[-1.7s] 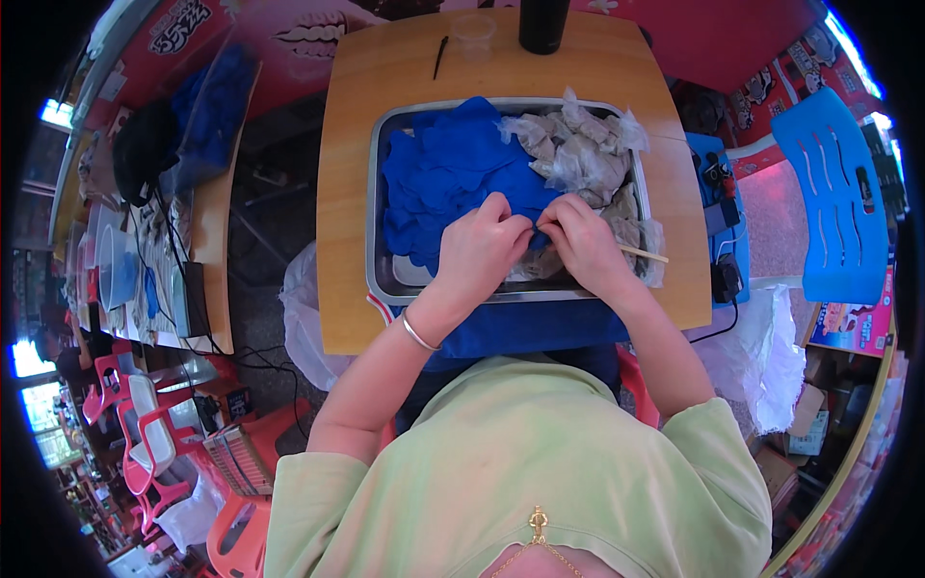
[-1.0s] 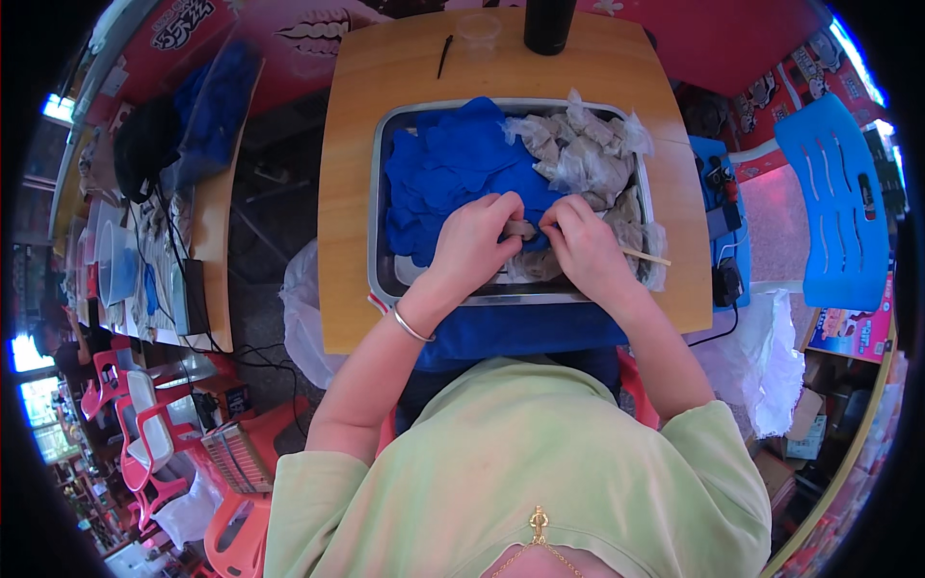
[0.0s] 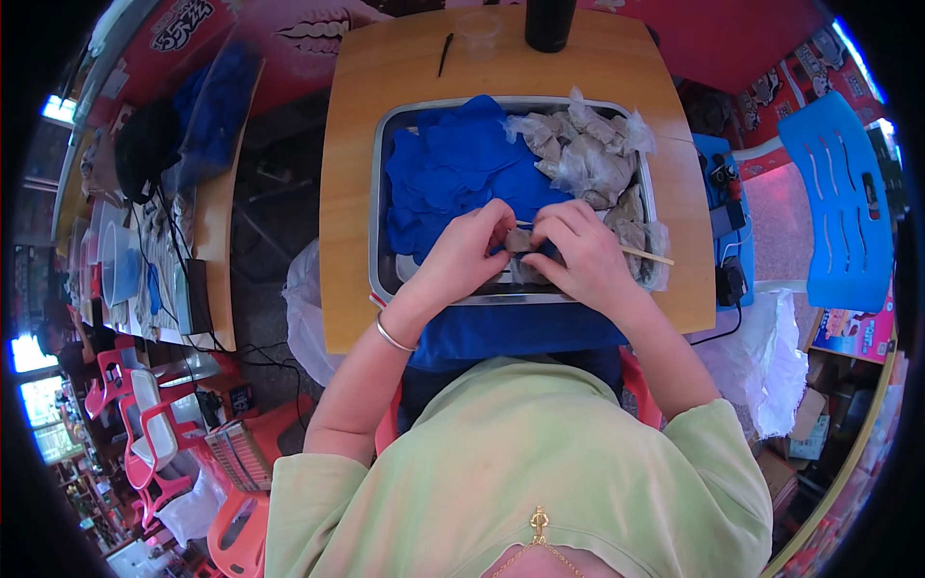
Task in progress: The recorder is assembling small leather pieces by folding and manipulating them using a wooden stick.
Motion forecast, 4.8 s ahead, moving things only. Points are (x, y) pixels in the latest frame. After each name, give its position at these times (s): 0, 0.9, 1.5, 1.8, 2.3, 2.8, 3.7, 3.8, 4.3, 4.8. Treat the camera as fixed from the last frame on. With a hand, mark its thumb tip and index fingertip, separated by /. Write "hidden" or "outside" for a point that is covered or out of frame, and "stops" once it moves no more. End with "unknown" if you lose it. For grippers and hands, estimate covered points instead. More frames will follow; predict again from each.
blue leather piece with grey reverse: (519, 241) (522, 235) (521, 233) (523, 233) (529, 234) (526, 229) (531, 245) (531, 247) (539, 249) (533, 259)
left hand: (514, 252)/(511, 227) (514, 237)/(511, 231) (513, 230)/(511, 222) (512, 236)/(508, 228) (509, 241)/(518, 233) (503, 248)/(523, 230) (522, 261)/(522, 250) (524, 260)/(522, 253) (529, 264)/(525, 248) (544, 284)/(538, 253)
right hand: (542, 252)/(549, 237) (542, 240)/(545, 231) (537, 232)/(544, 222) (535, 235)/(539, 222) (554, 251)/(552, 230) (550, 248)/(546, 229) (554, 253)/(553, 241) (556, 251)/(556, 240) (556, 254)/(560, 240) (563, 265)/(579, 247)

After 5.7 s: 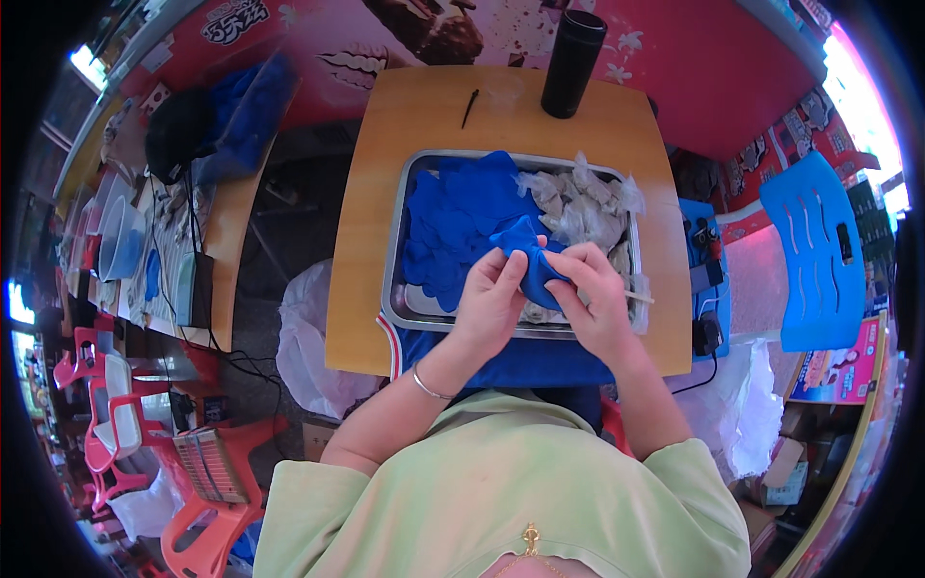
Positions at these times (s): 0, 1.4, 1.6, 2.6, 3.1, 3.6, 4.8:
blue leather piece with grey reverse: (532, 263) (560, 242) (574, 250) (516, 256) (480, 258) (490, 261) (474, 270)
wooden stick: (633, 296) (633, 296) (633, 296) (589, 281) (573, 264) (568, 249) (556, 293)
left hand: (525, 251)/(538, 235) (472, 221)/(551, 219) (465, 225)/(559, 228) (487, 236)/(503, 224) (458, 230)/(475, 213) (478, 236)/(482, 225) (448, 228)/(482, 211)
right hand: (552, 284)/(551, 253) (664, 263)/(654, 257) (585, 233)/(599, 225) (592, 283)/(592, 267) (607, 286)/(608, 276) (600, 270)/(602, 261) (584, 302)/(582, 287)

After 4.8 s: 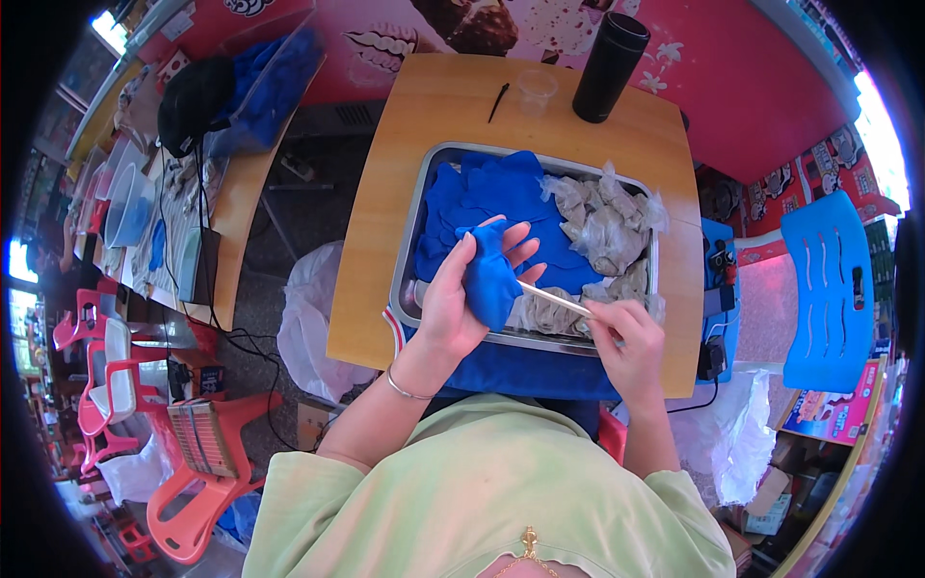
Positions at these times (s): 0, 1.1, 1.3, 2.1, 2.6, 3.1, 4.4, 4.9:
blue leather piece with grey reverse: (490, 276) (496, 262) (493, 262) (492, 266) (488, 259) (497, 277) (484, 274) (463, 268)
wooden stick: (569, 305) (548, 292) (554, 310) (530, 301) (520, 290) (525, 318) (519, 310) (512, 301)
left hand: (467, 230)/(504, 215) (481, 238)/(487, 200) (488, 241)/(492, 194) (462, 231)/(480, 194) (468, 232)/(487, 190) (500, 249)/(527, 228) (476, 259)/(508, 239) (436, 231)/(476, 206)
right hand: (597, 319)/(597, 305) (578, 317)/(568, 289) (563, 320)/(555, 290) (544, 330)/(537, 293) (543, 326)/(529, 281) (536, 338)/(516, 304) (536, 331)/(513, 299) (538, 322)/(513, 287)

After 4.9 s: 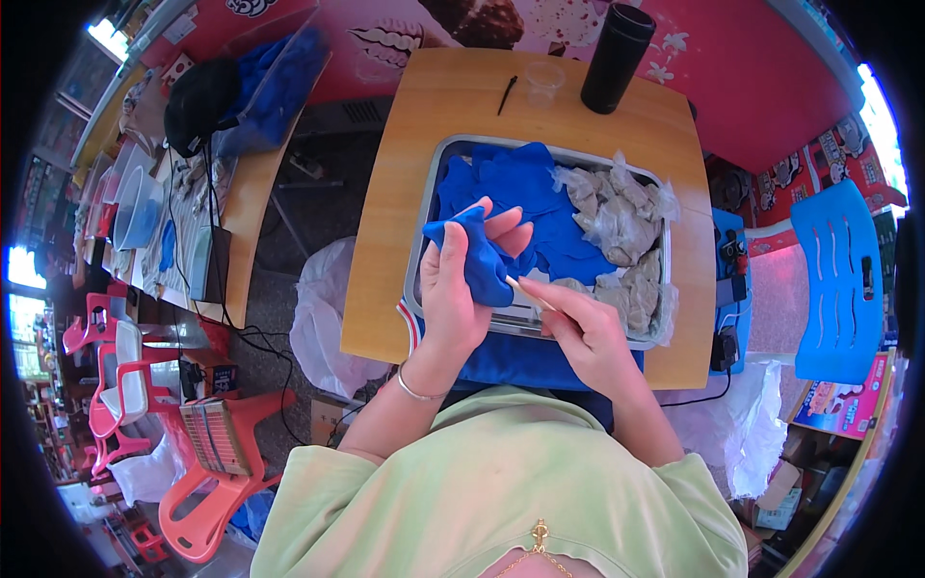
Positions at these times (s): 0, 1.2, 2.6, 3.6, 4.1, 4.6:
blue leather piece with grey reverse: (478, 259) (486, 246) (605, 286) (607, 289) (606, 288) (611, 280)
wooden stick: (528, 292) (599, 255) stops
left hand: (451, 221)/(490, 196) (448, 211)/(476, 188) (596, 296)/(602, 278) (591, 298)/(598, 289) (592, 293)/(598, 284) (600, 301)/(600, 286)
right hand: (554, 313)/(529, 277) (624, 262)/(614, 239) (620, 301)/(626, 287) (612, 311)/(626, 295) (619, 302)/(626, 289) (615, 301)/(631, 293)

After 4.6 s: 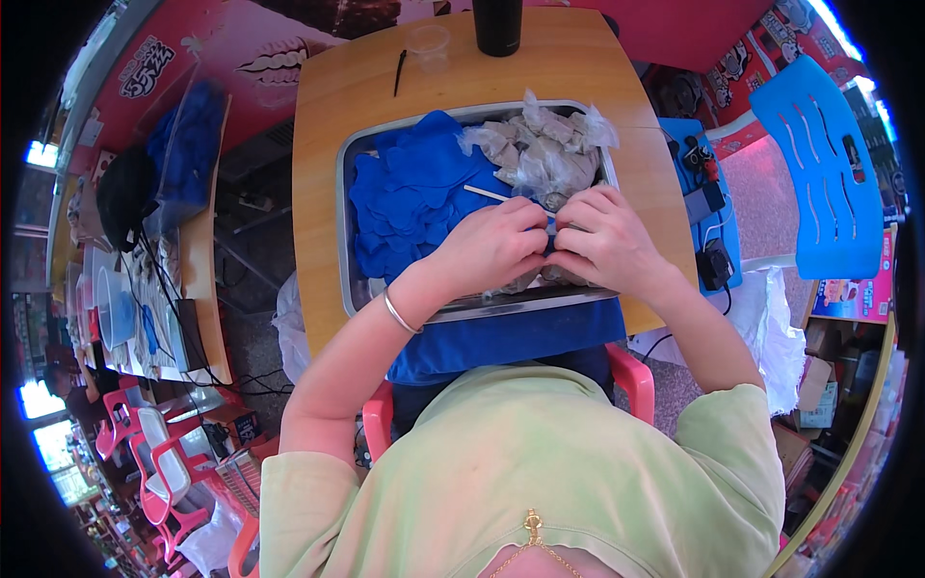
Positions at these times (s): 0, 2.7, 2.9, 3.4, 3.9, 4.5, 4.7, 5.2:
wooden stick: (499, 197) (559, 215) (556, 221) stops
black thermos bottle: (495, 9) (495, 9) (495, 9) (504, 6) (488, 40) (486, 24) (497, 22) (493, 24)
right hand: (562, 256)/(576, 243) (613, 273)/(599, 246) (618, 267)/(603, 241) outside outside outside outside outside

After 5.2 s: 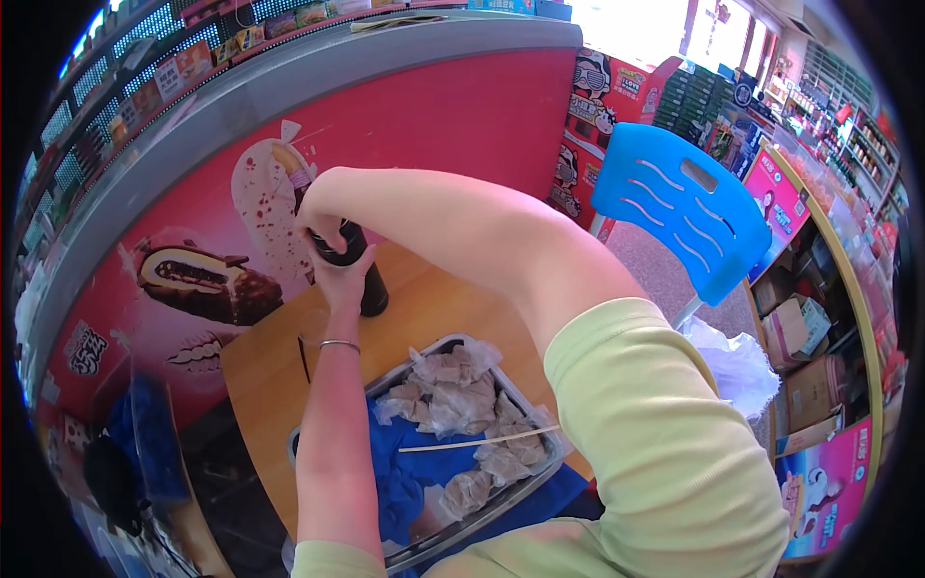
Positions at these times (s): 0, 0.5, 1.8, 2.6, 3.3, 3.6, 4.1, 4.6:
black thermos lid: (337, 237) (332, 235) (323, 225) (328, 218) (295, 201) (294, 199) (283, 184) (315, 214)
black thermos bottle: (364, 280) (364, 282) (345, 269) (355, 268) (345, 269) stops
right hand: (336, 256)/(331, 235) (352, 249)/(317, 227) (310, 236)/(314, 209) (313, 242)/(308, 198) (279, 178)/(290, 183) (279, 177)/(290, 182) (281, 201)/(271, 160) (339, 222)/(294, 203)

